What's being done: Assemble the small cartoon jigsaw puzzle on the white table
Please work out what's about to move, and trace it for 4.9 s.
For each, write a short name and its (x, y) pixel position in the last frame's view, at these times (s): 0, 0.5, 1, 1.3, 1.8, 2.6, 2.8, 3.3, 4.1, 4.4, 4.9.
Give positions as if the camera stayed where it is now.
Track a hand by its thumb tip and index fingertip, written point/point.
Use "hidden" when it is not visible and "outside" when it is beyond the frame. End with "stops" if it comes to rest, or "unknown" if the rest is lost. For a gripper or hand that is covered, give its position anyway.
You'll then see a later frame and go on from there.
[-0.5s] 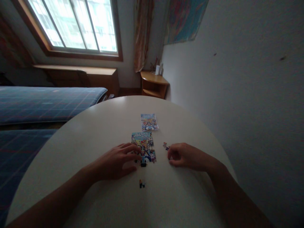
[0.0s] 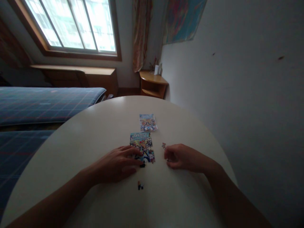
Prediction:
small dark blue and white puzzle piece: (164, 157) (161, 155) (161, 155) (152, 160) (149, 165) (147, 166) (147, 166) (147, 166) (154, 172) stops
right hand: (170, 164)/(168, 163) (164, 154)/(160, 153) (165, 155)/(158, 156) (156, 162)/(151, 163) (152, 167)/(151, 166) (148, 170)/(149, 162) (148, 170)/(149, 164) (149, 169)/(148, 165) (157, 175)/(148, 171) (157, 175)/(155, 173) (156, 176)/(150, 171)

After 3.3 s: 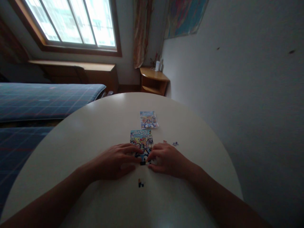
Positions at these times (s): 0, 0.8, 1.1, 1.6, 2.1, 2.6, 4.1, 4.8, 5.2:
small dark blue and white puzzle piece: (148, 163) (155, 169) (153, 171) (154, 172) (153, 170) hidden (147, 163) (146, 166) (139, 154)
left hand: (132, 166)/(144, 164) (132, 167)/(143, 164) (132, 166)/(144, 164) (132, 166)/(143, 164) (132, 167)/(143, 164) (132, 166)/(142, 164) (132, 168)/(143, 163) (131, 166)/(140, 162) (137, 154)/(139, 153)
right hand: (149, 167)/(148, 163) (158, 173)/(148, 169) (157, 173)/(155, 171) (157, 173)/(151, 168) (155, 173)/(151, 170) (155, 171)/(152, 170) (150, 166)/(149, 162) (151, 167)/(148, 164) (141, 157)/(140, 155)

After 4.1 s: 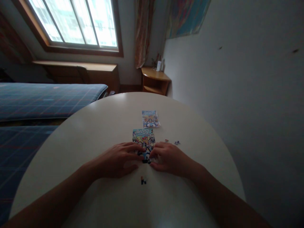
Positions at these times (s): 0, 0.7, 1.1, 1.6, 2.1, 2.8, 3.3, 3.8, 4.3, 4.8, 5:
small dark blue and white puzzle piece: (149, 161) (148, 164) (142, 153) (142, 154) (141, 156) (140, 155) (143, 154) (141, 159) (140, 161) stops
left hand: (135, 166)/(145, 161) (134, 164)/(142, 161) (139, 153)/(141, 151) (142, 153)/(140, 151) (138, 157)/(140, 158) (140, 153)/(140, 153) (142, 158)/(143, 153) (137, 163)/(141, 159) (136, 164)/(139, 162) (136, 163)/(137, 159) (137, 156)/(141, 151)
right hand: (152, 164)/(151, 160) (153, 165)/(150, 163) (144, 156)/(142, 153) (142, 161)/(143, 155) (144, 161)/(144, 158) (142, 162)/(141, 151) (143, 151)/(145, 143) (148, 153)/(145, 148) (147, 160)/(145, 161) (146, 169)/(141, 164) (146, 171)/(143, 166)

